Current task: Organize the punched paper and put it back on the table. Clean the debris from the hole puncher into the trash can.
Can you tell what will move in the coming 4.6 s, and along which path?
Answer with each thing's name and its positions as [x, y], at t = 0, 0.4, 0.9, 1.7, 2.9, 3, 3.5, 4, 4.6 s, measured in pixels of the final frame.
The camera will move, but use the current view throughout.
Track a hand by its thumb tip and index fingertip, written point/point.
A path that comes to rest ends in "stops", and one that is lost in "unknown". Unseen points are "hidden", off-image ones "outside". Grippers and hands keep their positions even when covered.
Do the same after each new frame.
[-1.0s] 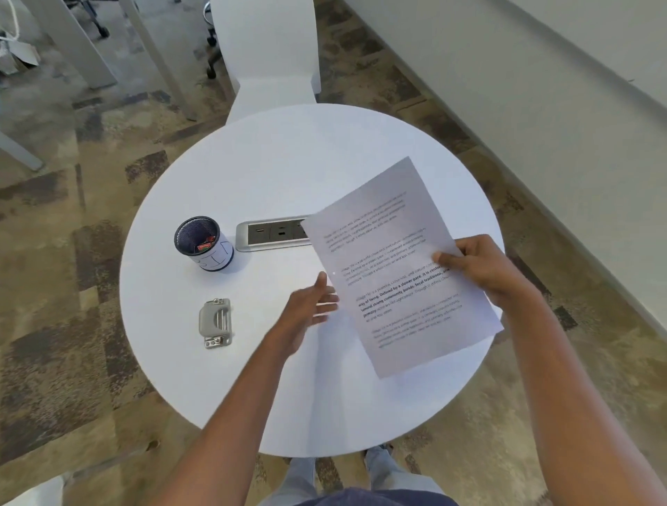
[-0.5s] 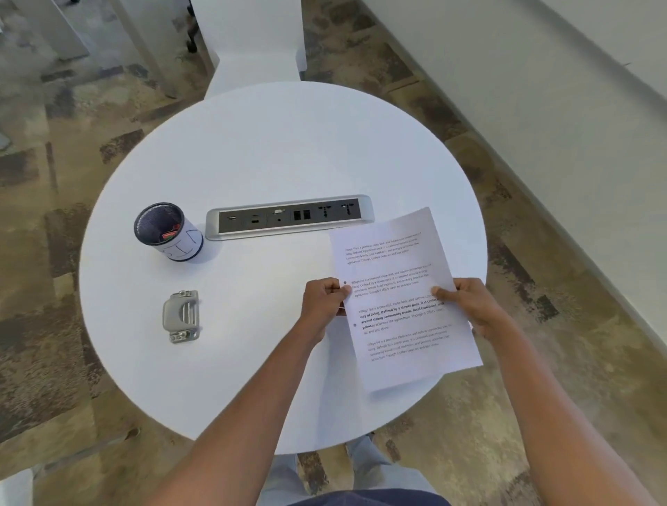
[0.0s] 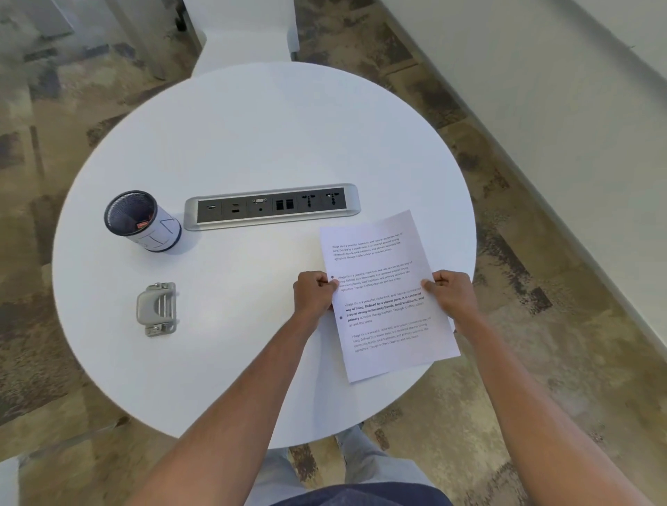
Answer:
grey metal hole puncher: [157, 309] [157, 309] [157, 309] [157, 309] [93, 279] [90, 284] [112, 306] [123, 304] [158, 305]
left hand: [334, 284]/[331, 294] [329, 278]/[327, 286] [319, 281]/[314, 279] [137, 291]/[133, 303] [69, 280]/[79, 287] [66, 282]/[72, 292] [93, 300]/[97, 310] [102, 298]/[106, 308] [139, 299]/[141, 309]
right hand: [424, 284]/[424, 289] [426, 279]/[426, 287] [434, 285]/[438, 299] [267, 297]/[264, 290] [234, 302]/[228, 296] [218, 308]/[213, 297] [187, 310]/[174, 289] [186, 348]/[172, 351] [244, 292]/[234, 287]

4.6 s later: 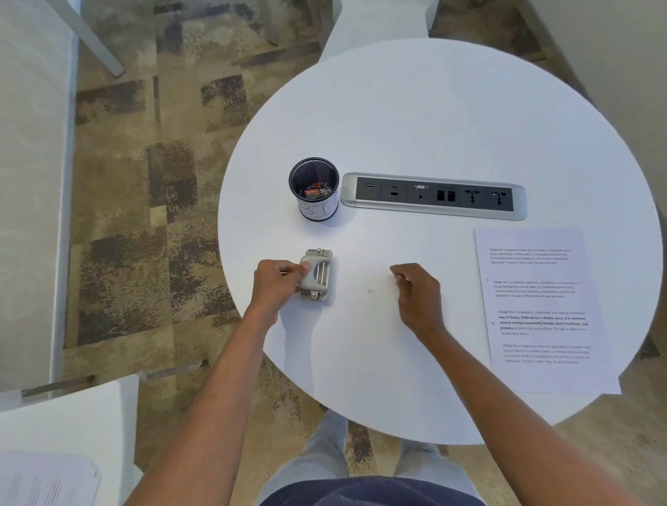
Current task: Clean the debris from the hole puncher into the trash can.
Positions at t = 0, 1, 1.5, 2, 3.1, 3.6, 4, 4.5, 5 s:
left hand: [306, 265]/[305, 275] [311, 267]/[309, 278] [313, 266]/[311, 280] [298, 257]/[292, 265] [293, 260]/[294, 268] [307, 266]/[301, 262] [311, 271]/[306, 269] [310, 269]/[301, 265] [300, 256]/[292, 248]
right hand: [404, 280]/[393, 272] [375, 306]/[360, 297] [379, 316]/[366, 304] [365, 231]/[367, 221] [335, 171]/[318, 171] [379, 289]/[380, 299] [383, 297]/[380, 302] [383, 283]/[375, 282] [330, 173]/[326, 184]

